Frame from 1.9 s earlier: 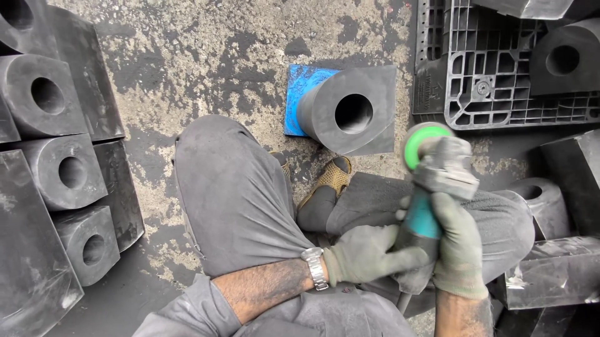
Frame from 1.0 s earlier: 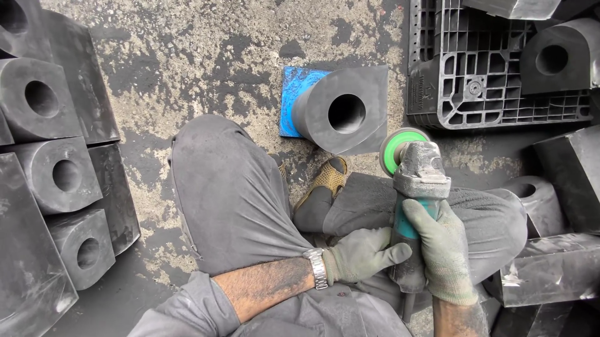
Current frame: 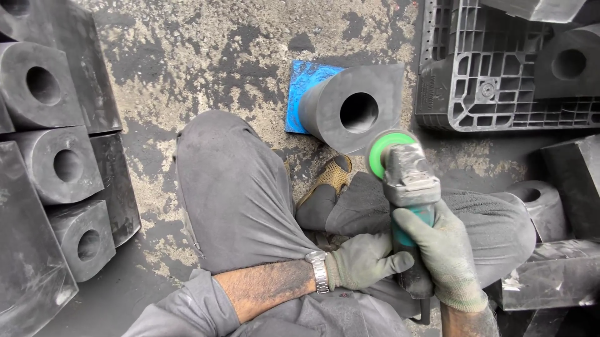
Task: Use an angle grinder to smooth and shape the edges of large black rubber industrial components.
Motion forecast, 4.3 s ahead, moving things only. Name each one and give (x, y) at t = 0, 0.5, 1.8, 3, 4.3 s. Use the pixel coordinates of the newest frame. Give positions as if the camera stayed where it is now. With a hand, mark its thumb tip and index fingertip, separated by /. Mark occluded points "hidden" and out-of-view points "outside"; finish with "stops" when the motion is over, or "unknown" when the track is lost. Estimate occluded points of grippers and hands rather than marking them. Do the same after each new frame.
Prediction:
teal angle grinder with green disc: (412, 206) (422, 200) (417, 203) (411, 202) (404, 223)
left hand: (409, 261)/(397, 248) (412, 256)/(403, 246) (412, 260)/(394, 253) (406, 259)/(394, 252) (407, 274)/(396, 264)
right hand: (404, 208)/(408, 196) (410, 204)/(412, 195) (407, 207)/(409, 195) (397, 210)/(400, 197) (397, 223)/(398, 206)

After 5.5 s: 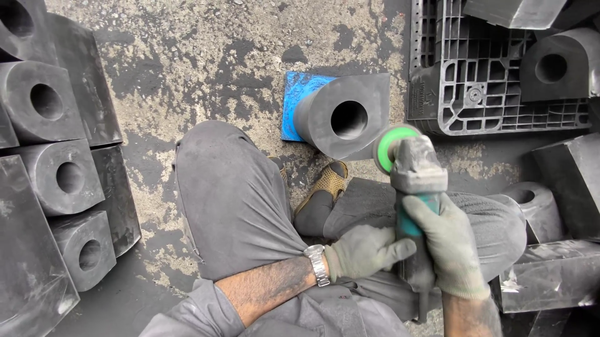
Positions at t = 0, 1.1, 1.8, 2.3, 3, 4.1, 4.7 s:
teal angle grinder with green disc: (417, 198) (385, 231) (390, 223) (378, 231) (403, 211) (439, 222) (405, 214)
left hand: (412, 251)/(392, 257) (393, 281)/(375, 265) (388, 280)/(366, 271) (384, 288)/(358, 278) (403, 272)/(380, 262) (414, 290)/(390, 272) (406, 289)/(385, 257)
right hand: (408, 205)/(406, 198) (377, 231)/(379, 214) (378, 225)/(379, 212) (373, 234)/(375, 215) (389, 222)/(390, 211) (429, 221)/(419, 212) (401, 214)/(396, 206)

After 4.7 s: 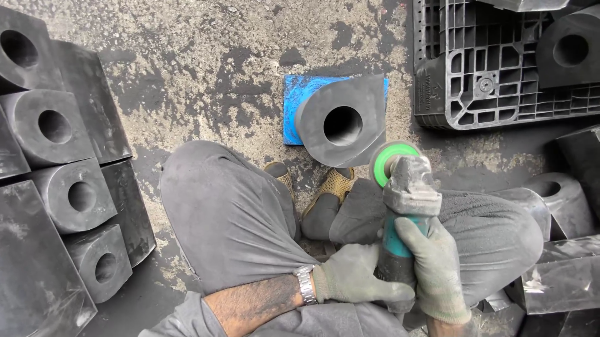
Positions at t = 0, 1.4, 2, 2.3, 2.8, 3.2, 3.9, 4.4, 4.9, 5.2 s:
teal angle grinder with green disc: (407, 219) (391, 221) (399, 222) (390, 216) (390, 214) (376, 207) (369, 203) (353, 184) (412, 233) (408, 220)
left hand: (407, 299)/(389, 262) (402, 299)/(388, 280) (404, 302)/(389, 284) (400, 296)/(392, 277) (402, 295)/(392, 277) (393, 281)/(386, 269) (388, 275)/(386, 270) (376, 251)/(375, 251) (411, 306)/(389, 294) (411, 289)/(388, 284)
right hand: (402, 220)/(398, 210) (396, 220)/(381, 218) (395, 225)/(380, 224) (392, 221)/(379, 220) (388, 219)/(377, 216) (375, 208)/(363, 208) (369, 208)/(360, 210) (358, 193)/(351, 190) (418, 234)/(395, 235) (410, 219)/(390, 221)

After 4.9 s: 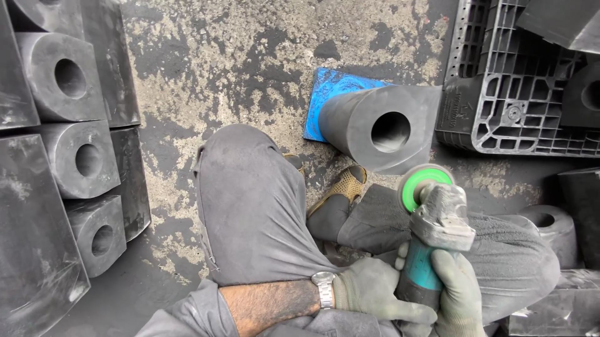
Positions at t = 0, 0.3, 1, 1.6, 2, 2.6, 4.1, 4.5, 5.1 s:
teal angle grinder with green disc: (431, 249) (430, 235) (414, 239) (432, 241) (428, 240) (427, 236) (427, 230) (426, 218) (428, 237)
left hand: (427, 322)/(397, 305) (426, 305)/(395, 294) (423, 311)/(407, 294) (429, 309)/(403, 296) (427, 309)/(401, 296) (423, 307)/(396, 293) (422, 298)/(398, 287) (420, 291)/(408, 283) (415, 310)/(406, 296)
right hand: (440, 252)/(412, 247) (436, 236)/(409, 233) (420, 242)/(400, 240) (432, 239)/(411, 234) (427, 241)/(407, 237) (427, 240)/(407, 235) (434, 233)/(407, 231) (433, 223)/(406, 220) (439, 242)/(411, 238)

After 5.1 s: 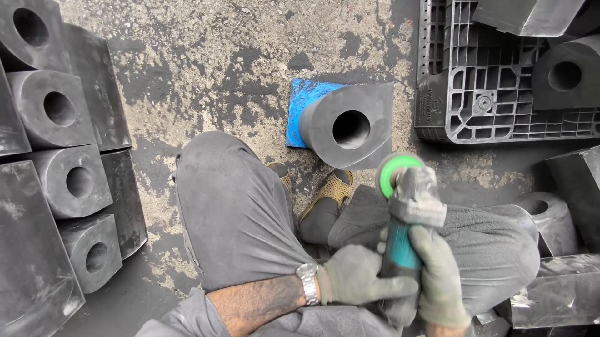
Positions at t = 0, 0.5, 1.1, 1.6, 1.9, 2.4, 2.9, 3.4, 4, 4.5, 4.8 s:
teal angle grinder with green disc: (410, 227) (412, 230) (411, 218) (411, 215) (412, 211) (433, 218) (408, 214) (413, 214) (396, 222) (391, 226) (406, 217)
left hand: (402, 300)/(395, 289) (410, 293)/(384, 284) (408, 286)/(404, 279) (410, 284)/(400, 276) (408, 283)/(404, 272) (391, 189)/(369, 180) (349, 94)/(350, 80) (346, 86)/(344, 83) (346, 84)/(341, 81) (347, 83)/(341, 80) (344, 91)/(342, 85)
right hand: (418, 231)/(394, 231) (418, 223)/(393, 229) (413, 211)/(393, 214) (415, 210)/(395, 215) (412, 207)/(392, 211) (442, 215)/(417, 206) (408, 211)/(392, 205) (406, 213)/(392, 209) (390, 222)/(379, 217) (386, 226)/(374, 222) (399, 218)/(384, 215)

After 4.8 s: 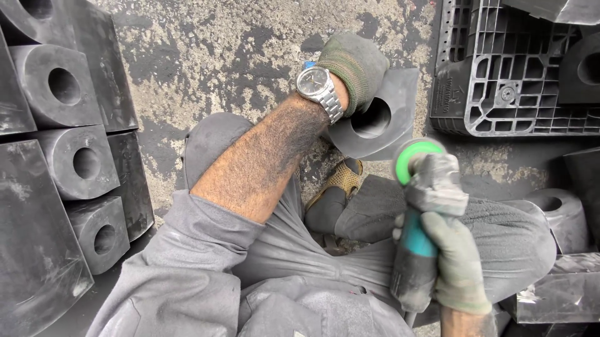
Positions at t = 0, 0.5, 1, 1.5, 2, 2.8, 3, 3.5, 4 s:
teal angle grinder with green disc: (427, 216) (428, 209) (432, 200) (428, 197) (429, 186) (408, 228) (378, 239) (381, 239) (384, 238)
left hand: (366, 81)/(364, 74) (366, 82)/(364, 76) (366, 87)/(368, 77) (366, 83)/(367, 77) (364, 85)/(357, 79) (364, 88)/(366, 77) (360, 104)/(370, 79) stops
right hand: (420, 218)/(403, 213) (423, 215)/(405, 209) (428, 206)/(410, 202) (427, 202)/(408, 198) (430, 188)/(409, 185) (402, 230)/(386, 225) (377, 241)/(367, 232) stops

